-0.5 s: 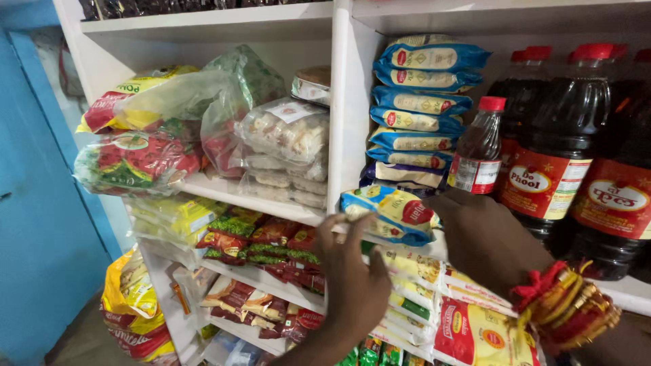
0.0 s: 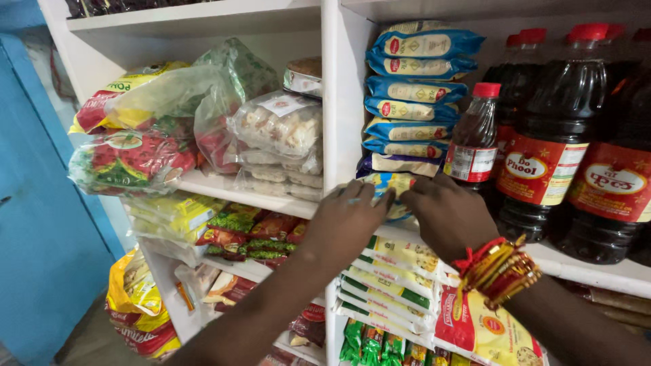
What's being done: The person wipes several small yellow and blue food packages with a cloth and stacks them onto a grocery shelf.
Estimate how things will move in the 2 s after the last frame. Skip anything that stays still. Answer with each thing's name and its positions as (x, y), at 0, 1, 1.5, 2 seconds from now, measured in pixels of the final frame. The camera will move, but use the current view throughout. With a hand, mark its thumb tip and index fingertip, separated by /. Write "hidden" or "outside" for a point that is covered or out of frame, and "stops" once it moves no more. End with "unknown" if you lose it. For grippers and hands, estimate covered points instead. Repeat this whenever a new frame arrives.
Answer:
left hand: (370, 215)/(386, 192) (370, 359)/(363, 321) outside outside
right hand: (422, 212)/(405, 202) (406, 326)/(398, 288) outside outside

